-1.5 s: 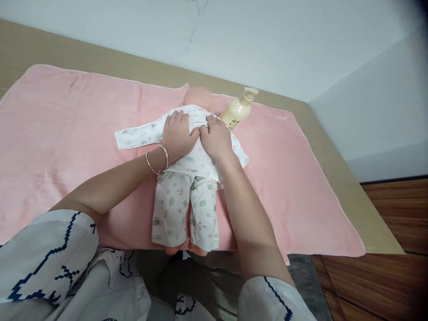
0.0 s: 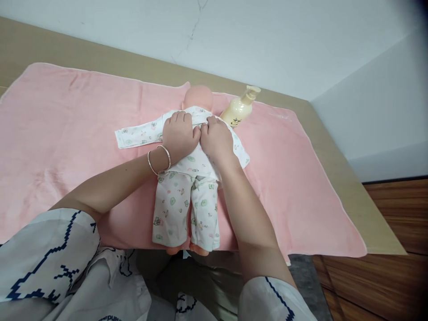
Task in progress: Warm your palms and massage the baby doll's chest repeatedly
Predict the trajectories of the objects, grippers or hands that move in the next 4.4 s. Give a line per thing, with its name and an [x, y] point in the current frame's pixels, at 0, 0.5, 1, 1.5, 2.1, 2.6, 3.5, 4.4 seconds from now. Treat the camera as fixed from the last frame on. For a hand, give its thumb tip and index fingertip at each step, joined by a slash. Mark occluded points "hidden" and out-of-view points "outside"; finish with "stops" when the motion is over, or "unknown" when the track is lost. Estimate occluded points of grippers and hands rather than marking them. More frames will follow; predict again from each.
left hand: [198, 125]/[192, 122] [199, 124]/[191, 118] [196, 126]/[191, 120] [196, 125]/[192, 116] [199, 128]/[195, 127] [194, 121]/[193, 118] [198, 124]/[197, 119] [193, 119]/[199, 112]
right hand: [206, 123]/[203, 125] [206, 125]/[202, 128] [205, 124]/[204, 117] [205, 125]/[202, 122] [205, 126]/[202, 114] [202, 125]/[196, 125] [202, 123]/[199, 117] [210, 119]/[211, 101]

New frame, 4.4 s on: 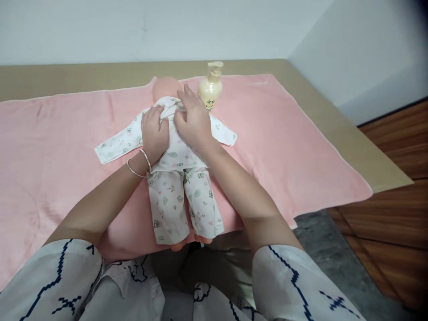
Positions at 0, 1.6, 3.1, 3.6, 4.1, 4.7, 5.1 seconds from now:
right hand: [180, 112]/[176, 94] [178, 117]/[169, 110] unknown

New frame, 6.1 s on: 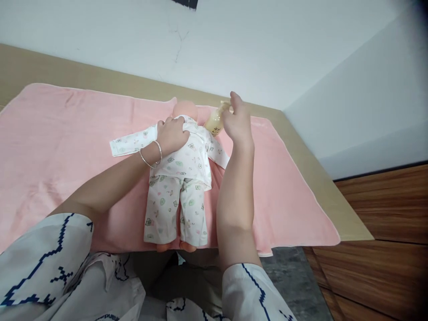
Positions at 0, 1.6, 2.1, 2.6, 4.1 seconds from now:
baby doll in white patterned pajamas: [183, 163] [170, 168] [170, 168] [170, 168] [179, 166]
left hand: [186, 130]/[187, 125] [169, 107]/[182, 104] [160, 93]/[169, 81] unknown
right hand: [226, 106]/[228, 90] [155, 126]/[157, 112] [151, 130]/[145, 102] [181, 116]/[172, 103] [182, 131]/[182, 132]

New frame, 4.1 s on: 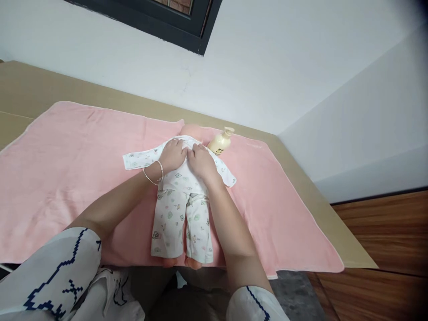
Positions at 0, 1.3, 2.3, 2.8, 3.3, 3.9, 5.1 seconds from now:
left hand: [186, 149]/[185, 145] [162, 134]/[167, 137] [174, 124]/[185, 129] [187, 149]/[191, 145] [192, 153]/[192, 145] [189, 154]/[192, 148] [190, 153]/[188, 143]
right hand: [191, 149]/[190, 150] [194, 147]/[194, 145] [201, 146]/[203, 141] [198, 141]/[197, 132] [200, 146]/[195, 145] [196, 151]/[196, 144] [197, 150]/[195, 145]

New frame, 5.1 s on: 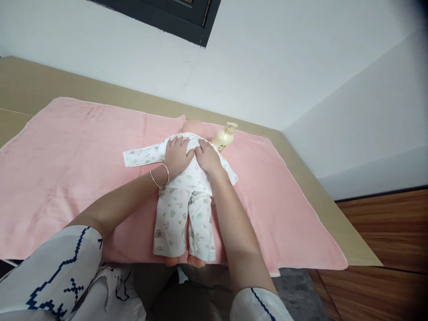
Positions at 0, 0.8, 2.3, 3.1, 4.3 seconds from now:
right hand: [198, 147]/[197, 141] [199, 148]/[197, 155] [200, 145]/[198, 146] [202, 144]/[198, 142] [199, 145]/[198, 138]

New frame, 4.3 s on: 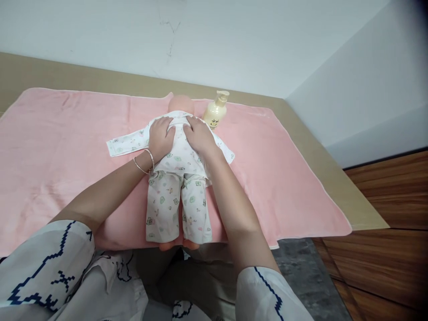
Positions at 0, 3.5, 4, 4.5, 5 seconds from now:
left hand: [173, 126]/[176, 120] [171, 125]/[171, 119] [187, 118]/[192, 116] [204, 75]/[214, 86] [200, 101]/[215, 110]
right hand: [185, 125]/[184, 117] [231, 98]/[238, 65] [209, 116]/[219, 88] [210, 109]/[221, 84] [212, 112]/[216, 91]

